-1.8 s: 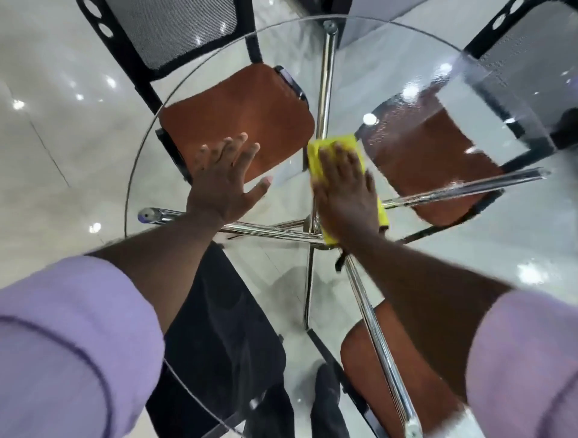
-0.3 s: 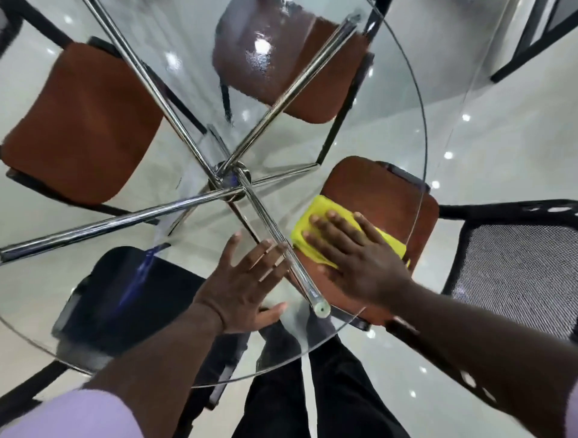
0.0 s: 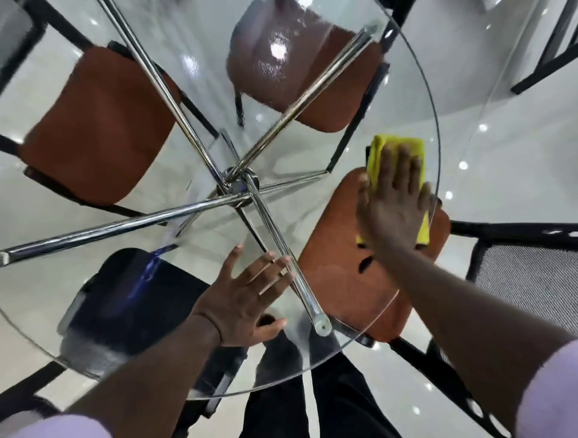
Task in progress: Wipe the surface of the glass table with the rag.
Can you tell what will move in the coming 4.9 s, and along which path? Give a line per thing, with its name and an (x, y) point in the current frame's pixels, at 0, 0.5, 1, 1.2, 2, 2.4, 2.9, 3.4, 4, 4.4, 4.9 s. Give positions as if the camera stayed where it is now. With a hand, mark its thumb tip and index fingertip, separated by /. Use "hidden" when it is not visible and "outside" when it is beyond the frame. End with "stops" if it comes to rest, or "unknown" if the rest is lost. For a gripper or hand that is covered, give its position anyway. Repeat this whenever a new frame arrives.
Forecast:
yellow rag with black trim: (396, 188) (339, 186) (252, 134) (249, 132) (415, 200) (417, 134) (422, 161) (385, 301) (325, 346) (321, 346) (377, 300)
left hand: (282, 318)/(288, 266) (204, 207)/(166, 177) (202, 203)/(164, 173) (199, 202)/(163, 173) (300, 223)/(294, 185) (300, 223)/(295, 184) (299, 222)/(293, 184) (302, 226)/(294, 189) (218, 333)/(206, 291) (216, 334)/(206, 292) (285, 297)/(277, 255)
right hand: (351, 184)/(372, 151) (307, 203)/(304, 164) (230, 149)/(213, 118) (228, 160)/(218, 129) (372, 205)/(389, 170) (376, 130)/(388, 99) (392, 154)/(409, 124) (378, 291)/(412, 284) (342, 327)/(365, 327) (324, 337)/(352, 347) (384, 279)/(415, 280)

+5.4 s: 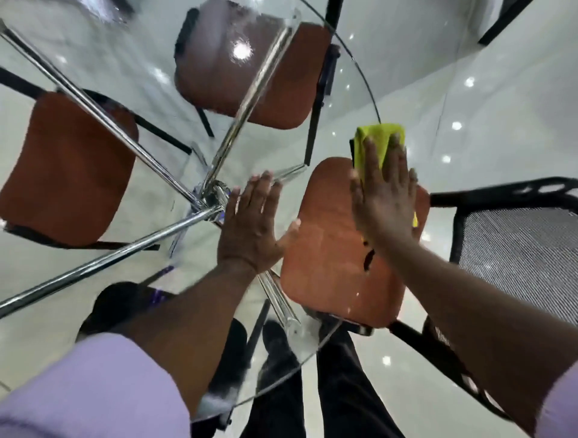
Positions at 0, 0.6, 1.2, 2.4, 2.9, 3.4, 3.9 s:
yellow rag with black trim: (383, 176) (326, 109) (376, 204) hidden hidden outside outside
right hand: (348, 183)/(363, 147) (312, 133)/(290, 112) (374, 196)/(397, 173) unknown

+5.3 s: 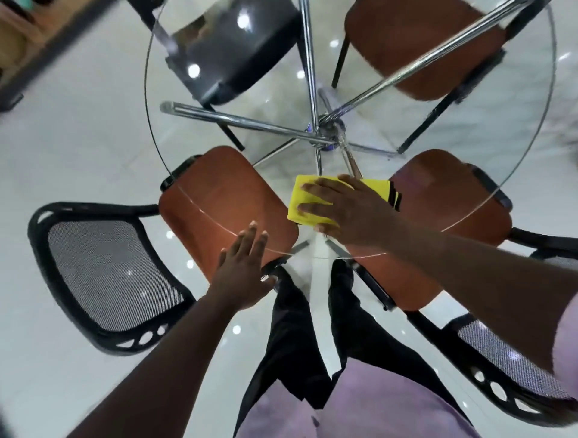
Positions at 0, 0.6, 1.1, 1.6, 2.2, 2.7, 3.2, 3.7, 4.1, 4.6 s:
yellow rag with black trim: (341, 200) (345, 200) (372, 181) (366, 183) (367, 79) (377, 160) (438, 167) (515, 97) (486, 37) (428, 164)
left hand: (277, 277)/(263, 231) (283, 265)/(264, 234) (289, 161)/(270, 135) (286, 160)/(270, 134) (286, 162)/(270, 134) (288, 163)/(271, 135) (355, 129)/(355, 97) (359, 118)/(358, 83) stops
right hand: (320, 226)/(306, 207) (326, 213)/(305, 199) (341, 197)/(328, 172) (338, 205)/(320, 182) (345, 88)/(337, 66) (361, 164)/(343, 142) (414, 158)/(425, 128) (477, 83)/(499, 52) (450, 21)/outside (394, 169)/(398, 135)

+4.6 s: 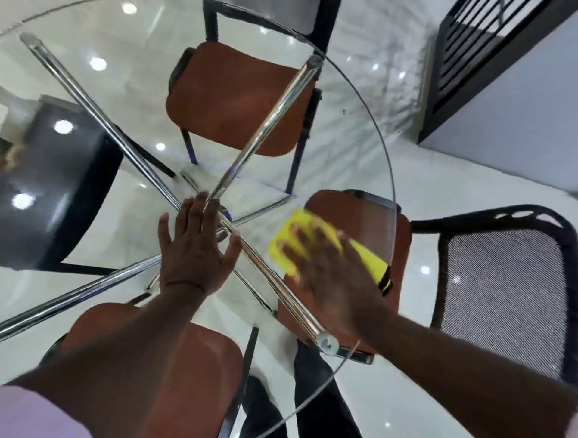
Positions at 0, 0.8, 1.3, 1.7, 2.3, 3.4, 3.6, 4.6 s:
yellow rag with black trim: (327, 255) (365, 193) (322, 121) (308, 62) (351, 193) (356, 203) (277, 216) (106, 122)
left hand: (232, 235)/(209, 201) (281, 173)/(262, 137) (281, 170)/(260, 136) (280, 171)/(260, 135) (282, 174)/(262, 135) (246, 306)/(238, 261) (225, 289)/(207, 252) (82, 202)/(43, 184)
right hand: (298, 273)/(282, 241) (337, 186)/(349, 151) (308, 113)/(294, 85) (298, 73)/(286, 45) (335, 210)/(315, 187) (330, 204)/(324, 172) (251, 229)/(233, 199) (83, 131)/(58, 104)

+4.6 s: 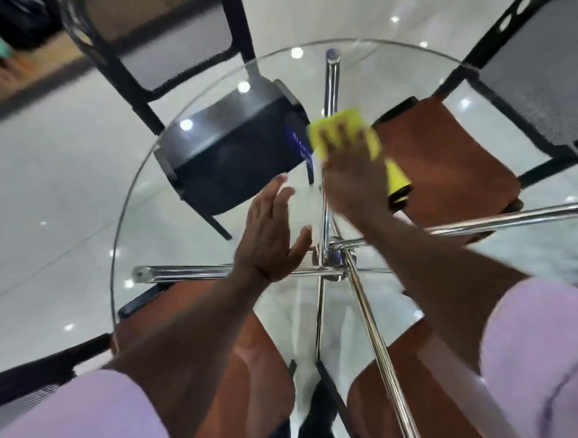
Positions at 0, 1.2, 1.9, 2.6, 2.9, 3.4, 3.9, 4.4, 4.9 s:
yellow rag with black trim: (357, 161) (163, 198) outside outside outside (494, 100) (358, 83) (575, 273) outside
left hand: (308, 225)/(290, 192) (139, 234)/(126, 225) outside (408, 410)/(398, 357) (395, 274)/(377, 228) (370, 187)/(355, 153) (367, 189)/(351, 156) (376, 199)/(360, 161) outside
right hand: (335, 158)/(332, 127) (138, 228)/(124, 196) outside outside (560, 282)/(575, 246) (461, 88)/(469, 68) (350, 90)/(341, 59) (536, 258)/(558, 231) outside/(374, 436)

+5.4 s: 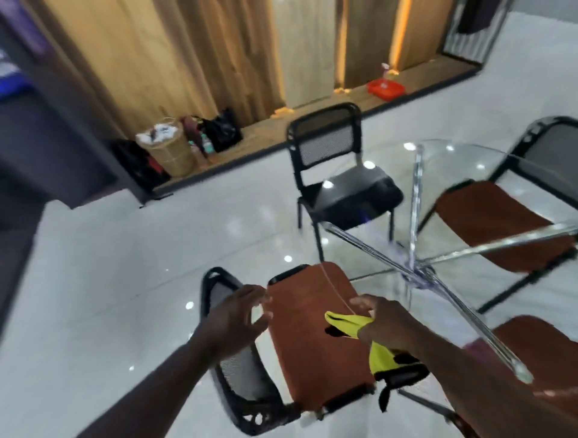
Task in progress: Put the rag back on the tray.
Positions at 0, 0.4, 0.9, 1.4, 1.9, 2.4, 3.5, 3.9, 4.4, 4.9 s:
yellow rag with black trim: (377, 345) (182, 232) (111, 125) (144, 53) (191, 20) outside outside outside outside (399, 24)
left hand: (271, 313)/(273, 298) (73, 273)/(78, 260) (26, 143)/(33, 128) (93, 63)/(95, 53) (166, 25)/(171, 18) outside outside outside outside (389, 15)/(386, 19)
right hand: (361, 338)/(351, 306) (161, 229)/(187, 221) (98, 118)/(104, 106) (131, 45)/(144, 41) (186, 13)/(194, 6) outside outside outside outside (394, 20)/(395, 29)

